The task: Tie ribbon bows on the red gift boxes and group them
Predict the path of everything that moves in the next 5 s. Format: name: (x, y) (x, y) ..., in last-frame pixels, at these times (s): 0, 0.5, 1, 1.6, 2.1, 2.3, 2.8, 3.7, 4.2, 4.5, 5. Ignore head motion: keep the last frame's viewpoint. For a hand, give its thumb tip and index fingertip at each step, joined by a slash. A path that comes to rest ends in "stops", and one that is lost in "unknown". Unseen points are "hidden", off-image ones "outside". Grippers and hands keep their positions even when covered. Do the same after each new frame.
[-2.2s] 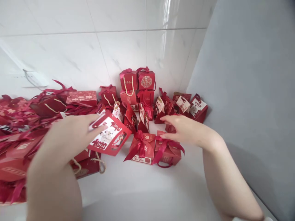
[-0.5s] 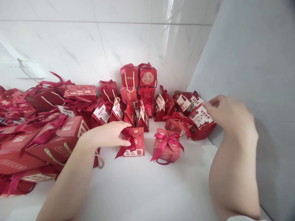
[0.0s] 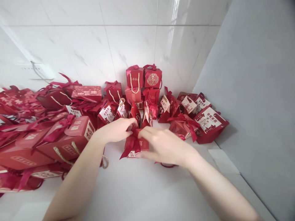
red gift box with ribbon bow and cream label: (136, 145) (137, 146) (140, 147) (141, 145) (147, 146) (149, 148) (126, 147) stops
red gift box with ribbon bow and red rope handle: (169, 161) (169, 161) (169, 161) (169, 161) (169, 161) (169, 161) (169, 161) (169, 161) (156, 138) (159, 123) (158, 119)
left hand: (132, 131)/(135, 130) (131, 136)/(135, 133) (133, 131)/(135, 131) (131, 133)/(134, 133) (132, 129)/(131, 131) (141, 125)/(141, 127) (142, 131)/(140, 119) (154, 148)/(156, 130) (149, 151)/(153, 124) (148, 137)/(148, 111) (140, 134)/(145, 102)
right hand: (140, 151)/(144, 141) (150, 140)/(141, 137) (152, 138)/(146, 141) (146, 154)/(137, 124) (157, 158)/(143, 117) (164, 157)/(148, 115) (157, 138)/(151, 113) (167, 132)/(169, 124) (162, 149)/(150, 122) (162, 140)/(156, 101) (163, 133)/(163, 92)

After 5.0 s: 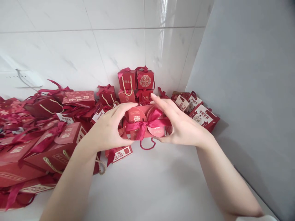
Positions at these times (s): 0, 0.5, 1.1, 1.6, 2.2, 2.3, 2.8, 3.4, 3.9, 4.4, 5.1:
red gift box with ribbon bow and red rope handle: (146, 122) (149, 122) (137, 124) (140, 125) (145, 136) (145, 135) (146, 132) (153, 119) (149, 124) (153, 130) (159, 128)
left hand: (134, 137)/(136, 105) (135, 142)/(135, 98) (142, 123)/(135, 102) (141, 131)/(127, 101) (147, 138)/(143, 114) (146, 135)/(142, 114) (146, 129)/(143, 114) (130, 111)/(137, 106) (134, 117)/(131, 124) (146, 134)/(145, 114) (148, 121)/(161, 124)
right hand: (156, 134)/(152, 94) (158, 135)/(154, 94) (151, 148)/(143, 107) (154, 137)/(157, 136) (151, 130)/(151, 128) (156, 122)/(150, 115) (157, 113)/(152, 111) (158, 141)/(160, 90) (158, 142)/(156, 95) (158, 125)/(155, 105) (173, 114)/(169, 114)

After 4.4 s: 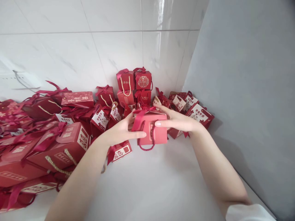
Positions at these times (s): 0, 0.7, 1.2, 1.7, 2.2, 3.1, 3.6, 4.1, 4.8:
red gift box with ribbon bow and red rope handle: (152, 128) (157, 125) (149, 108) (144, 109) (142, 106) (135, 100) (140, 101) (144, 112) (145, 115)
left hand: (145, 133)/(143, 114) (147, 121)/(159, 123) (130, 110)/(137, 102) (125, 111)/(130, 104) unknown
right hand: (156, 124)/(153, 104) (170, 113)/(166, 113) (158, 103)/(156, 94) unknown

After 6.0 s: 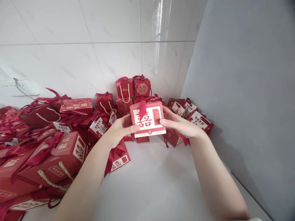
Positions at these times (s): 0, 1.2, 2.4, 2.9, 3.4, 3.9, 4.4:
red gift box with ribbon bow and red rope handle: (148, 118) (142, 115) (145, 119) (145, 130) (149, 142) (133, 106) (155, 115)
left hand: (141, 126)/(142, 116) (127, 110)/(144, 112) (139, 117)/(152, 118) unknown
right hand: (158, 120)/(155, 103) (163, 112)/(161, 101) (149, 127)/(153, 108) (163, 139)/(151, 117) (161, 142)/(154, 138) (159, 115)/(153, 105) (166, 113)/(163, 98)

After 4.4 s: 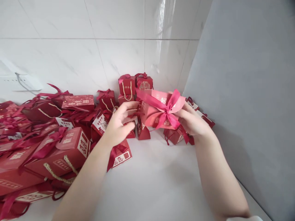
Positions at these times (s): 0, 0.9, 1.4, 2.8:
red gift box with ribbon bow and red rope handle: (160, 110) (158, 119) (164, 150) (153, 185)
left hand: (138, 120)/(138, 102) (130, 107)/(136, 102) (159, 149)/(150, 121) (157, 208)/(166, 150)
right hand: (170, 108)/(166, 94) (169, 114)/(161, 102) (164, 138)/(156, 131) (190, 128)/(180, 120)

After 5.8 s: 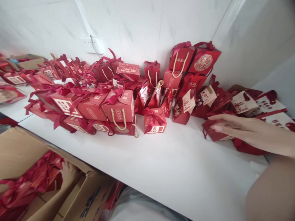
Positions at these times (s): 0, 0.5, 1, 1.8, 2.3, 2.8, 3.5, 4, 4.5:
red gift box with ribbon bow and cream label: (155, 121) (155, 121) (155, 121) (198, 135) (197, 132) (195, 135) (191, 133) (190, 135) (192, 135)

